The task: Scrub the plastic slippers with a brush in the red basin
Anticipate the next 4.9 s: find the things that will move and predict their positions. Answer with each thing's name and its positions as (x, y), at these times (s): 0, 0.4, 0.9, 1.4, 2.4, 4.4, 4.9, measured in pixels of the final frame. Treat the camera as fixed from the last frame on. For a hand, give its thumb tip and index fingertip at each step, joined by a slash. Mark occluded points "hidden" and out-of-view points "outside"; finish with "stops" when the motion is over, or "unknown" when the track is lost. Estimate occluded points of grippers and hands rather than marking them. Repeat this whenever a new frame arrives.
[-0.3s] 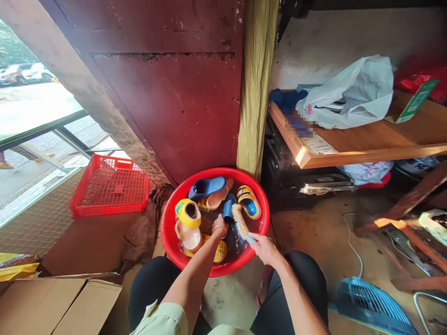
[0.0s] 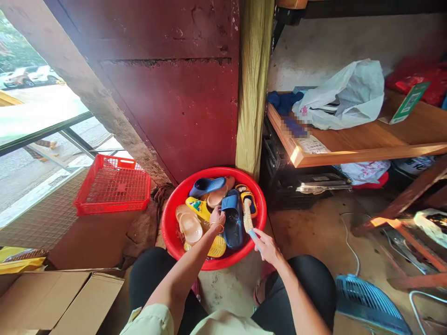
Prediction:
scrub brush with blue handle: (249, 223) (242, 220) (234, 246) (246, 214) (223, 216) (222, 229) (229, 230)
yellow clog: (230, 209) (230, 209) (230, 209) (230, 209) (214, 218) hidden (219, 215)
blue slide slipper: (233, 219) (225, 226) (214, 220) (175, 220) (182, 216) stops
left hand: (223, 213)/(223, 209) (221, 209)/(222, 200) (211, 216)/(219, 208) (201, 212)/(198, 197) (218, 232)/(211, 211) unknown
right hand: (254, 237)/(251, 231) (250, 239)/(245, 228) (239, 262)/(235, 248) (251, 232)/(250, 224) (238, 236)/(233, 225) (225, 236)/(219, 227) (232, 239)/(227, 230)

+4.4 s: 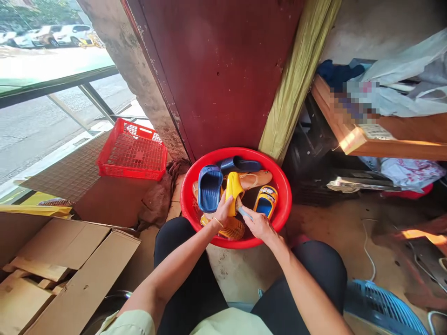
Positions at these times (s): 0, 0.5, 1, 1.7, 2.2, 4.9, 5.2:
scrub brush with blue handle: (242, 210) (249, 212) (259, 217) (257, 195) (269, 191) (262, 190) (240, 199)
yellow clog: hidden (239, 196) (229, 192) (239, 190) (236, 175) hidden hidden
yellow sandal with blue insole: (265, 202) (265, 202) (265, 202) (265, 202) (265, 202) (239, 190) (229, 193)
right hand: (245, 218)/(239, 207) (251, 222)/(247, 212) (273, 234)/(265, 223) (263, 218)/(260, 204) (274, 216)/(274, 203) (267, 217)/(265, 202) (254, 219)/(250, 207)

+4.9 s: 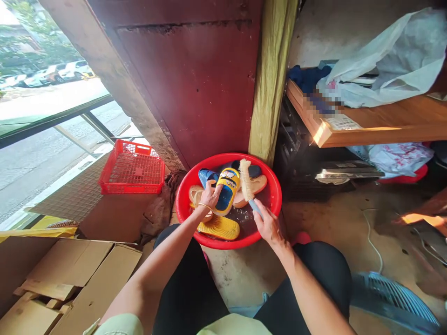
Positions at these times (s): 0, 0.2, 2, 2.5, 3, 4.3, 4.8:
scrub brush with blue handle: (249, 189) (230, 200) (240, 193) (251, 189) (242, 202) (262, 198) (265, 194)
yellow sandal with blue insole: (226, 191) (220, 196) (222, 189) (221, 185) hidden (190, 188) (190, 188)
beige plastic slipper: (251, 190) (251, 190) (251, 190) (251, 190) (251, 190) (243, 201) (245, 207)
left hand: (220, 187)/(216, 185) (220, 196)/(221, 194) (225, 194)/(223, 186) (220, 190)/(217, 183) unknown
right hand: (256, 214)/(253, 200) (245, 218)/(241, 206) (250, 213)/(248, 201) (257, 209)/(254, 197) (244, 214)/(240, 203) (271, 216)/(267, 207) (271, 213)/(270, 203)

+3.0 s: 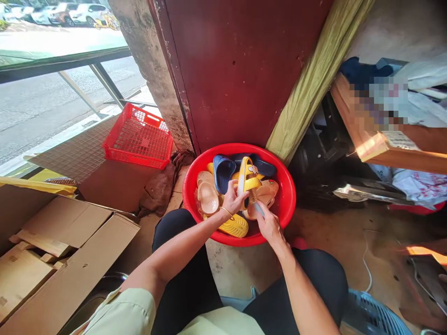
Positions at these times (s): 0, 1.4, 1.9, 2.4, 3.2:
scrub brush with blue handle: (256, 202) (276, 202) (280, 198) (265, 190) (247, 212)
beige plastic slipper: (264, 195) (257, 202) (260, 209) (264, 199) (243, 174)
right hand: (257, 215)/(253, 203) (283, 222)/(279, 212) (284, 220)/(283, 208) (275, 214)/(272, 202) (258, 231)/(252, 217)

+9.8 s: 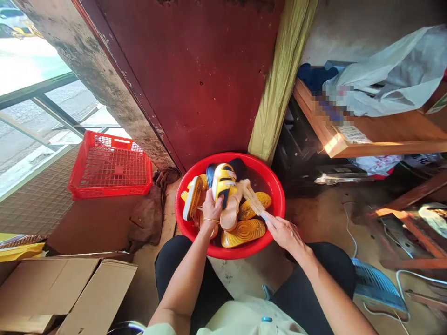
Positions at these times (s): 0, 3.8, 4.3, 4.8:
scrub brush with blue handle: (256, 203) (260, 199) (267, 210) (240, 214)
yellow clog: (257, 205) (254, 215) (257, 210) (278, 206)
yellow sandal with blue insole: (224, 184) (224, 194) (224, 194) (228, 190)
left hand: (221, 196)/(217, 189) (251, 206)/(253, 207) (254, 215)/(252, 209) (223, 197)/(220, 191)
right hand: (268, 222)/(262, 211) (269, 218)/(265, 212) (275, 228)/(271, 221) (250, 229)/(243, 223)

